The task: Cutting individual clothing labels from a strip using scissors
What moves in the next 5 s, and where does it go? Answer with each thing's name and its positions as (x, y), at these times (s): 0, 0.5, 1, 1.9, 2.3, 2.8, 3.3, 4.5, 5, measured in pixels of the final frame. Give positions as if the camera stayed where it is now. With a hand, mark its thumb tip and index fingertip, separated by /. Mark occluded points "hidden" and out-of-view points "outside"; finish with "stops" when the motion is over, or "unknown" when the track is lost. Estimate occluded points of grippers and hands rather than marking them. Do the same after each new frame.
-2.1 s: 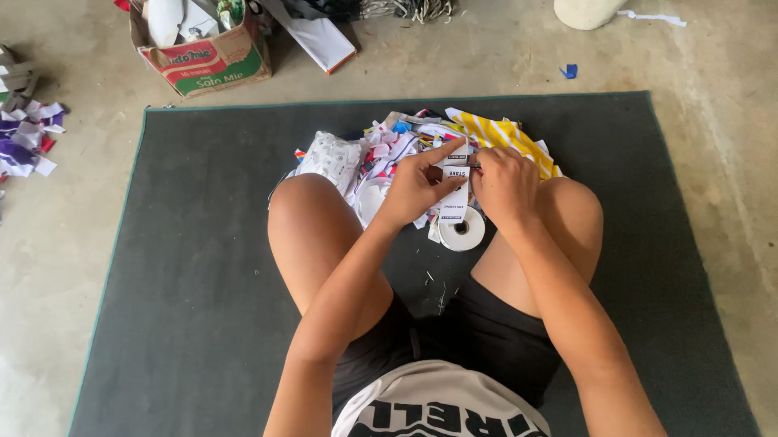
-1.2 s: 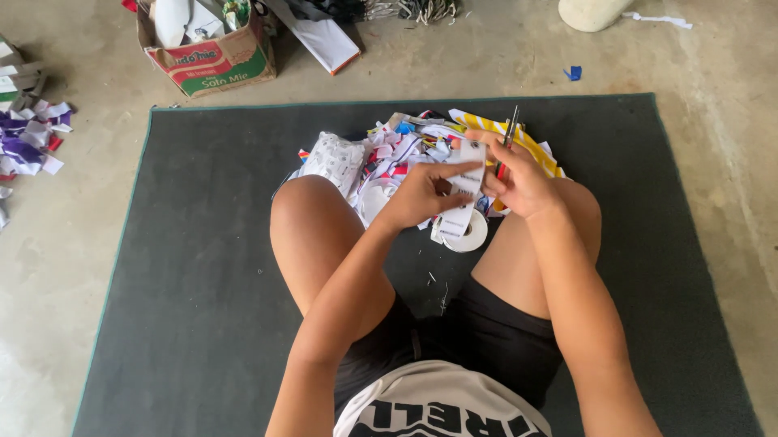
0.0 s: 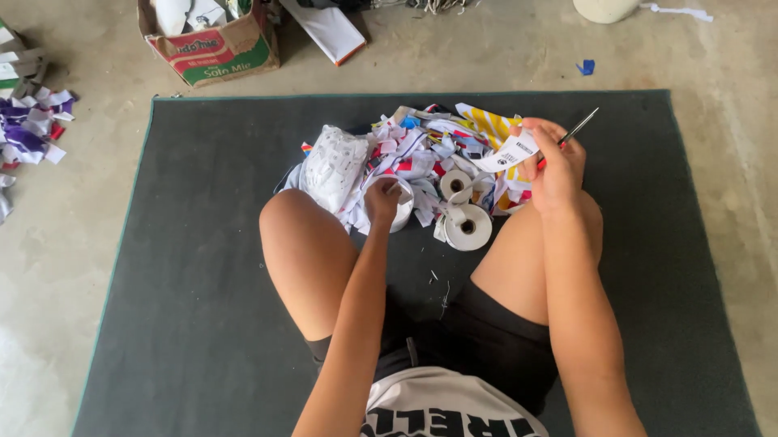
red-handled scissors: (571, 134) (546, 136) (508, 152) (495, 173) (492, 184) (486, 184) stops
white printed label strip: (511, 153) (494, 157) (470, 183) (456, 204) stops
left hand: (398, 189)/(396, 181) (398, 182)/(393, 175) (463, 204)/(454, 148) (460, 198)/(462, 165) (464, 200)/(468, 167) stops
right hand: (534, 129)/(527, 122) (513, 131)/(505, 123) (479, 157)/(464, 146) (481, 176)/(502, 187) (498, 186)/(515, 194) (491, 183)/(502, 193) stops

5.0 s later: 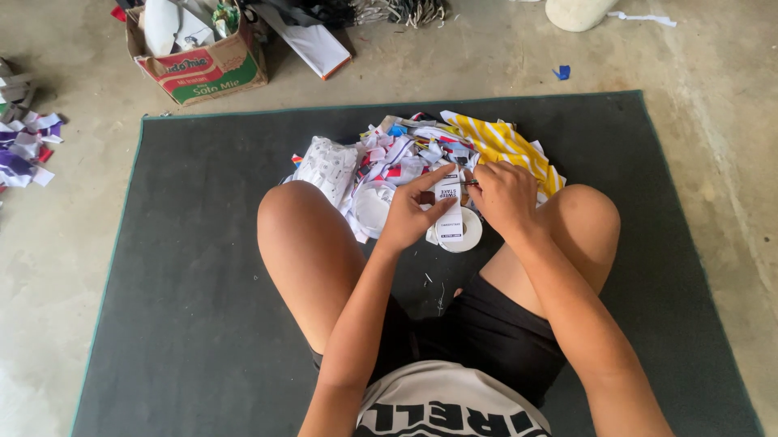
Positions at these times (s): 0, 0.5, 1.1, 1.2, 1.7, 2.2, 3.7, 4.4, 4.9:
red-handled scissors: (470, 182) (471, 182) (468, 183) (468, 183) (467, 182) (467, 183) (494, 163) (541, 139) (528, 142)
white printed label strip: (449, 204) (449, 204) (449, 205) (449, 205) (448, 205) (449, 205) (461, 201) (488, 166) (493, 161)
cut white clothing label: hidden hidden hidden hidden hidden hidden (453, 238) (419, 242) (388, 207)
left hand: (452, 200)/(450, 165) (452, 202)/(450, 166) (453, 203)/(451, 166) (454, 202)/(451, 165) (452, 200)/(450, 165) (453, 202)/(451, 166) (464, 219)/(468, 184) (425, 231)/(436, 203) (391, 212)/(393, 206)
right hand: (478, 183)/(485, 188) (476, 182)/(482, 185) (475, 186)/(481, 184) (474, 186)/(480, 184) (475, 184)/(479, 183) (475, 184)/(479, 184) (470, 160)/(470, 180) (500, 141)/(514, 151) (496, 149)/(500, 150)

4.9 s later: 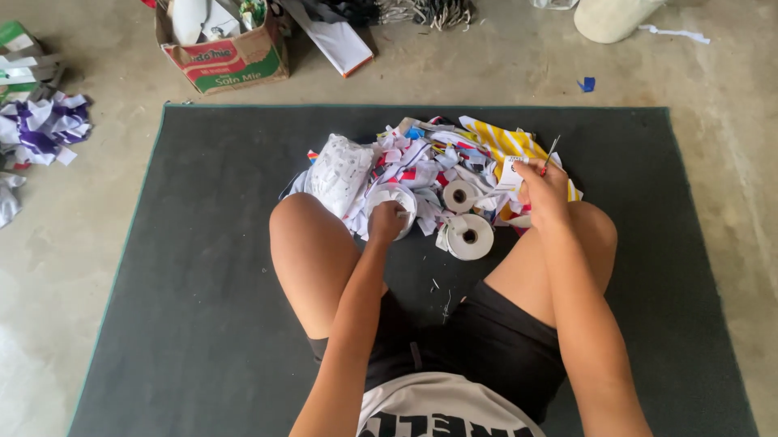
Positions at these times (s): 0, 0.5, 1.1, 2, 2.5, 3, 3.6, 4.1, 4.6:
red-handled scissors: (548, 157) (539, 168) (484, 219) (496, 182) (542, 157) (526, 167) (552, 158) (541, 163) (522, 166)
white printed label strip: (511, 174) (504, 177) (480, 237) (428, 167) (460, 169) (482, 183) (483, 182) (479, 192) (475, 207)
left hand: (403, 217)/(405, 211) (395, 222)/(395, 208) (476, 232)/(484, 208) (421, 169)/(421, 170) (421, 178)/(419, 191) (473, 210)/(469, 193) (472, 210)/(469, 222) (471, 213)/(472, 216) (473, 227)/(469, 174)
right hand: (515, 162)/(519, 163) (509, 169)/(513, 170) (477, 223)/(480, 222) (476, 187)/(480, 184) (507, 150)/(512, 160) (487, 174)/(488, 172) (524, 150)/(522, 167) (505, 165)/(505, 168) (498, 174)/(504, 175)

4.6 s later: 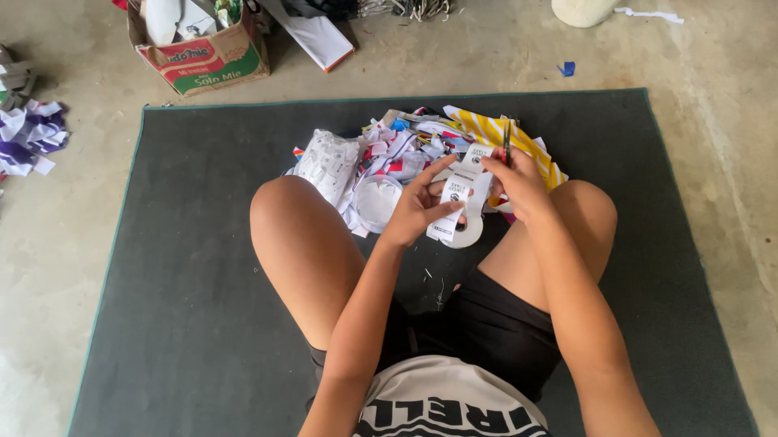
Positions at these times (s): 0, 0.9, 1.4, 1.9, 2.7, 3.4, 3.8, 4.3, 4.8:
red-handled scissors: (507, 148) (483, 176) (482, 171) (479, 178) (476, 182) (472, 186) (475, 181) (478, 181) (483, 169)
white printed label strip: (463, 191) (437, 192) (437, 186) (437, 191) (448, 200) (450, 202) (443, 198) (446, 200) (441, 192)
left hand: (461, 209)/(454, 156) (441, 185)/(439, 161) (444, 189)/(436, 158) (420, 171)/(433, 161) (450, 201)/(449, 168) (452, 201)/(450, 169) (448, 197)/(443, 161) (448, 197)/(442, 168) (442, 188)/(437, 161)
right hand: (484, 157)/(489, 158) (471, 186)/(471, 186) (476, 174)/(483, 182) (474, 184)/(487, 187) (479, 186)/(492, 192) (473, 188)/(483, 191) (478, 186)/(490, 190) (480, 185)/(491, 188) (488, 177)/(499, 181)

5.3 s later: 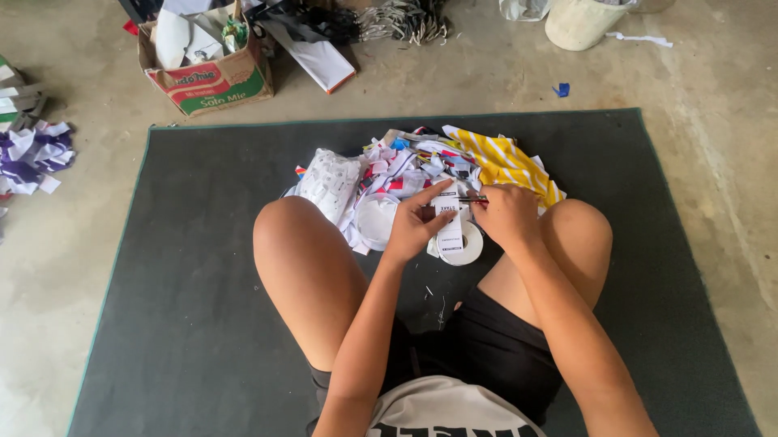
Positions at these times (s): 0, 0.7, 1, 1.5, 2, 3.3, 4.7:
red-handled scissors: (474, 200) (469, 201) (470, 202) (468, 200) (468, 199) (467, 200) (543, 162)
white printed label strip: (449, 218) (450, 219) (449, 219) (449, 220) (449, 219) (448, 218) (488, 199)
left hand: (450, 216)/(447, 183) (451, 216)/(449, 185) (452, 216)/(449, 185) (449, 215)/(446, 185) (446, 215)/(445, 186) (445, 213)/(444, 185) (463, 255)/(479, 232)
right hand: (476, 202)/(489, 208) (474, 206)/(482, 209) (474, 207)/(481, 208) (472, 207)/(480, 207) (472, 207)/(481, 207) (471, 206)/(479, 208) (512, 154)/(488, 149)

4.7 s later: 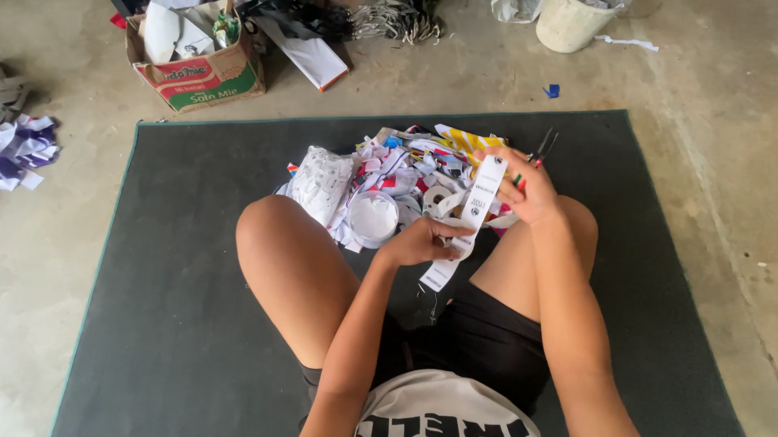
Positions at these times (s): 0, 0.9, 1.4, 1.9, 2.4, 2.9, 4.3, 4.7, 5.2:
red-handled scissors: (537, 158) (539, 155) (509, 165) (495, 168) (518, 215) (506, 193) (468, 192) (450, 206) (465, 195)
white printed label strip: (483, 194) (490, 179) (467, 192) (458, 223) (441, 203) (441, 209) (420, 197) (422, 209) (423, 215)
cut white clothing label: (442, 267) (374, 216) hidden hidden hidden hidden hidden hidden hidden
left hand: (458, 250)/(474, 227) (377, 215)/(376, 211) (425, 179)/(429, 173) (457, 220)/(444, 176) (439, 206)/(428, 176) (445, 211)/(429, 171) (429, 221)/(408, 173) (423, 213)/(405, 174) (421, 215)/(413, 181)
right hand: (507, 150)/(483, 145) (507, 149)/(493, 146) (479, 167)/(464, 166) (464, 166)/(455, 168) (485, 199)/(491, 186) (487, 188)/(493, 191) (443, 197)/(459, 204) (431, 222)/(438, 218) (445, 198)/(463, 205)

